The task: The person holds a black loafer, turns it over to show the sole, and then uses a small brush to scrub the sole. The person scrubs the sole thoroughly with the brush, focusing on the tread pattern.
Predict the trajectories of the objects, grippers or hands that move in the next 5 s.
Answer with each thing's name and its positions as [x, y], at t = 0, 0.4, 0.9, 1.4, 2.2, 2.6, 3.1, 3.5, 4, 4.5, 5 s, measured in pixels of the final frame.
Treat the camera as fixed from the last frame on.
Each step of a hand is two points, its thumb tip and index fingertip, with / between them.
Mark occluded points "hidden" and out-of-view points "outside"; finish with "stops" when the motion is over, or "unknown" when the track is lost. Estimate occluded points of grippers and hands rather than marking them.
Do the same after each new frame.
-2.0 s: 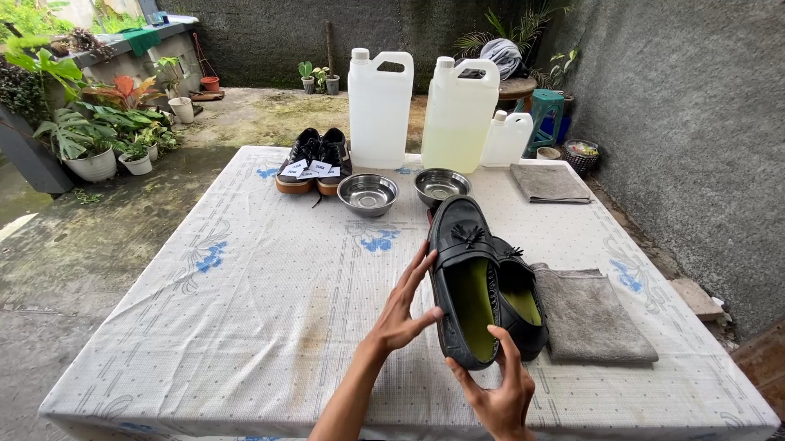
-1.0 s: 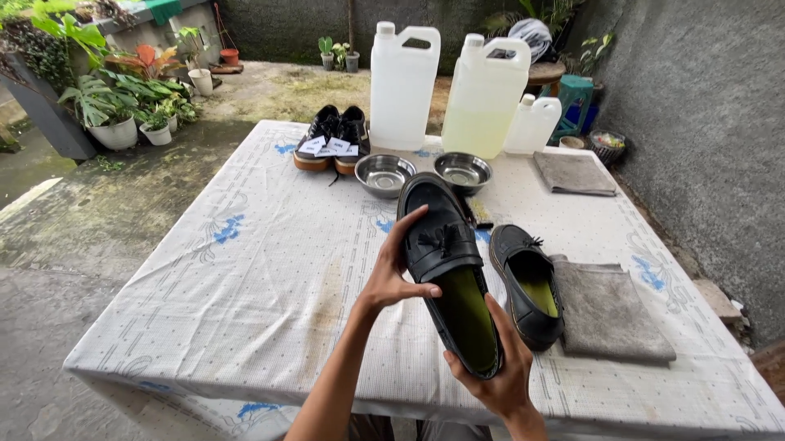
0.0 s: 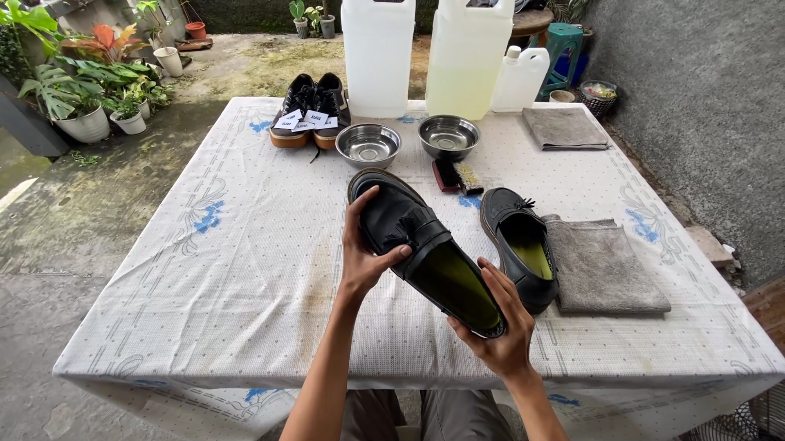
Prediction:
black tassel loafer: [426, 252] [422, 251] [424, 252] [425, 254] [448, 259] [441, 256] [436, 254] [442, 255] [454, 263] [464, 269] [461, 265]
left hand: [408, 247]/[376, 190] [411, 245]/[374, 192] [417, 249]/[380, 196] [417, 254]/[383, 198] [427, 291]/[408, 217] [432, 282]/[404, 219] [432, 270]/[401, 219] [429, 272]/[398, 216] [431, 269]/[398, 210] [425, 271]/[400, 219] [420, 268]/[393, 220]
right hand: [453, 318]/[485, 272] [444, 314]/[475, 268] [440, 312]/[475, 263] [448, 307]/[477, 267] [476, 301]/[496, 254] [462, 327]/[470, 264] [468, 315]/[468, 253] [475, 310]/[481, 255] [504, 318]/[505, 254] [511, 323]/[511, 258] [495, 308]/[513, 250]

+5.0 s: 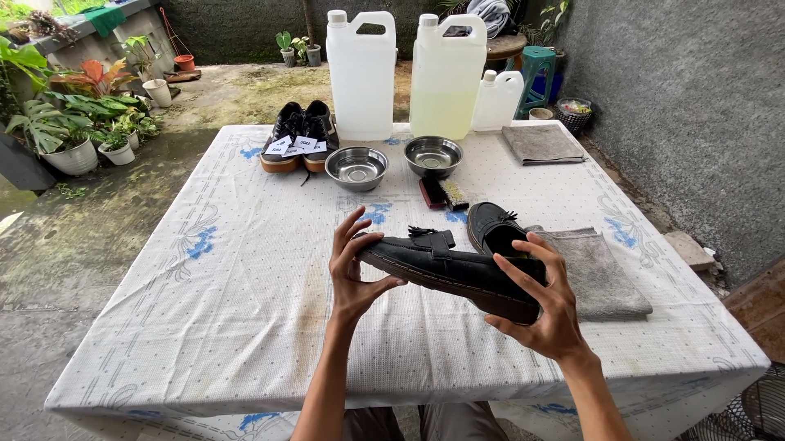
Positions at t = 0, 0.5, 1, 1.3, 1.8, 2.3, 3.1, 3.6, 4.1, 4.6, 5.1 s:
black tassel loafer: [449, 273] [446, 267] [439, 265] [437, 266] [454, 259] [452, 256] [431, 275] [428, 273] stops
left hand: [410, 279]/[382, 234] [411, 276]/[380, 237] [401, 264]/[367, 229] [397, 252]/[364, 222] [417, 291]/[390, 226] [414, 290]/[369, 219] [406, 307]/[340, 217] [408, 300]/[343, 221] [407, 298]/[343, 218] [405, 300]/[343, 218] [405, 298]/[336, 213]
right hand: [483, 313]/[496, 257] [482, 305]/[499, 251] [473, 299]/[487, 258] [467, 312]/[477, 261] [503, 296]/[529, 239] [501, 299]/[531, 245] [474, 325]/[521, 282] [470, 322]/[512, 277] [462, 316]/[502, 273] [459, 320]/[497, 272] [456, 323]/[486, 276]

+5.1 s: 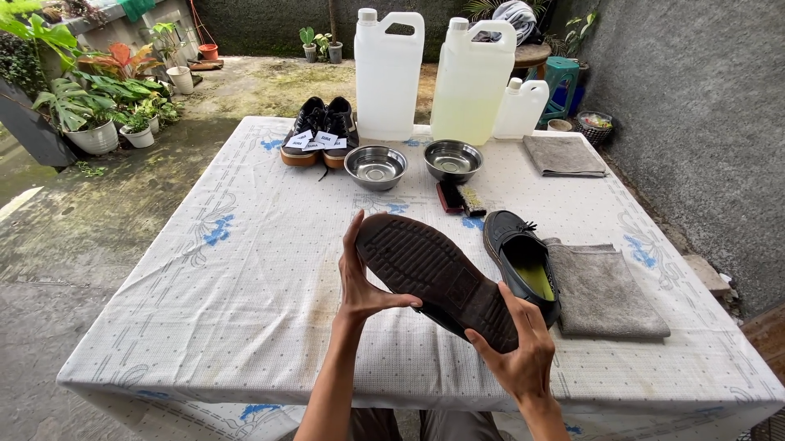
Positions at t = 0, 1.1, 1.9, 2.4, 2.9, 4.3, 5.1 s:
black tassel loafer: [439, 279] [440, 277] [443, 272] [446, 274] [447, 274] [426, 264] [424, 263]
left hand: [421, 302]/[358, 211] [419, 269]/[379, 210] [412, 261]/[376, 209] [413, 267]/[377, 211] [420, 284]/[381, 211] [404, 207]/[410, 175] [399, 221]/[397, 177]
right hand: [469, 331]/[503, 286] [460, 322]/[488, 274] [469, 322]/[497, 280] [475, 317]/[499, 278] [478, 320]/[500, 277] [459, 308]/[465, 264] [424, 339]/[467, 275]

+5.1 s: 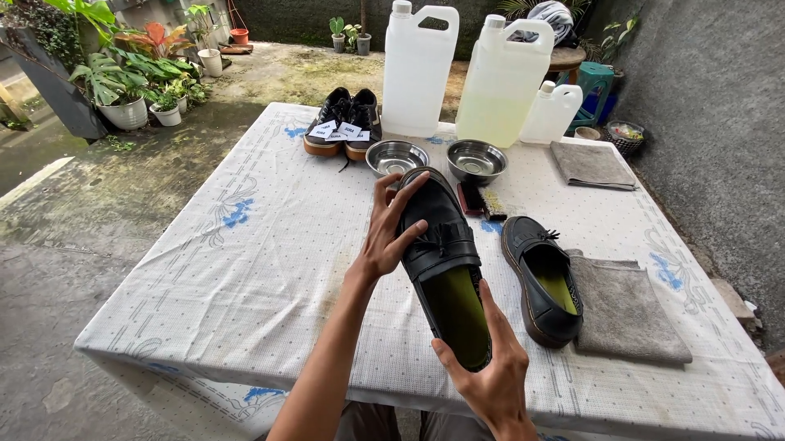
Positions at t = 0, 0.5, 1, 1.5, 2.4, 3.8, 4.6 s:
black tassel loafer: [444, 266] [447, 268] [445, 274] [442, 276] [460, 268] [458, 290] [473, 266]
left hand: [422, 221]/[423, 175] [423, 230]/[430, 177] [423, 248]/[423, 181] [416, 250]/[412, 182] [442, 282]/[432, 206] [436, 296]/[454, 224] [457, 246]/[458, 207]
right hand: [437, 343]/[487, 282] [438, 346]/[490, 289] [438, 357]/[492, 298] [438, 357]/[489, 299] [421, 381]/[497, 302] [474, 267]/[483, 207] [490, 219]/[491, 207]

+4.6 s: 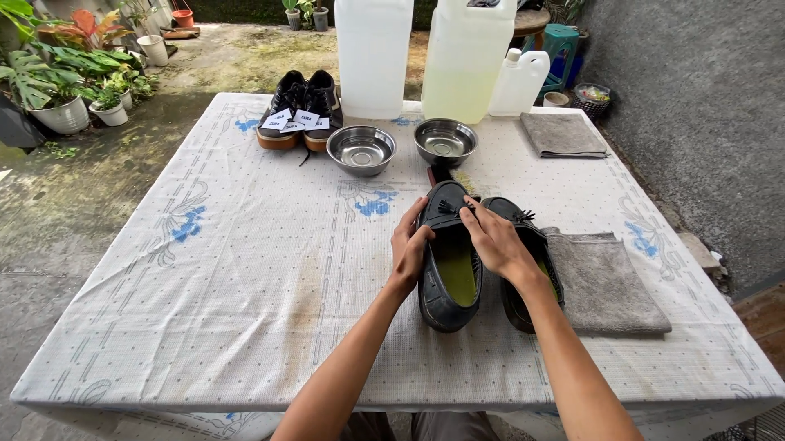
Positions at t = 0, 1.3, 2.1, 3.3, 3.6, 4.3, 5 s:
black tassel loafer: [449, 257] [460, 262] [472, 271] stops
small brush with pale bristles: [465, 183] [465, 183] [465, 183] [465, 183] [475, 179] [480, 189] [476, 189]
left hand: [430, 240]/[427, 196] [452, 261]/[440, 218] [459, 265]/[461, 229] [462, 231]/[454, 207] [469, 234]/[459, 214] [468, 235]/[457, 216] [479, 248]/[458, 213]
right hand: [461, 208]/[462, 193] [508, 323]/[529, 261] [513, 315]/[536, 291] [463, 201]/[457, 171] [480, 188]/[474, 170] [452, 229]/[475, 161] [458, 203]/[465, 172]

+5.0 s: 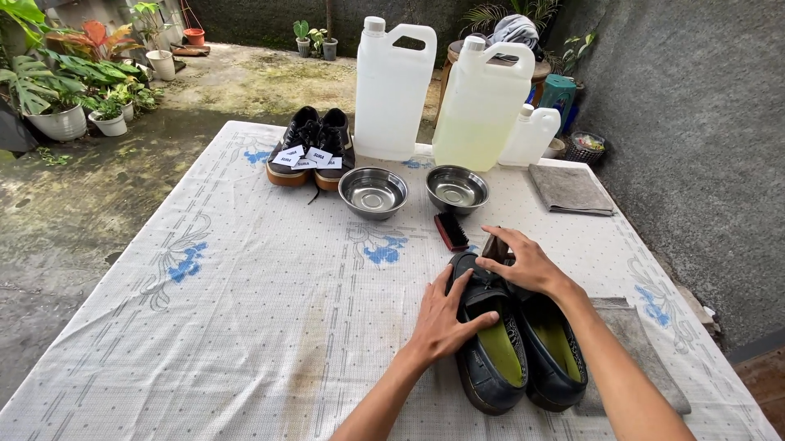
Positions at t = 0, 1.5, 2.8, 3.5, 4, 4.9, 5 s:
black tassel loafer: [487, 333] [450, 319] [426, 334] [424, 303] [430, 300] stops
small brush with pale bristles: [495, 250] [495, 286] [449, 317] [482, 234] [468, 182] [456, 187] [455, 188]
left hand: [499, 315]/[473, 271] [474, 309]/[449, 245] [440, 287]/[441, 259] [412, 257]/[407, 237] [416, 263]/[418, 235] [416, 261]/[413, 224] [416, 261]/[414, 225]
right hand: [474, 261]/[480, 227] [482, 295]/[483, 252] [443, 344]/[441, 291] [487, 220]/[474, 214] [454, 188]/[464, 168] [444, 193]/[449, 180] [444, 193]/[449, 180]

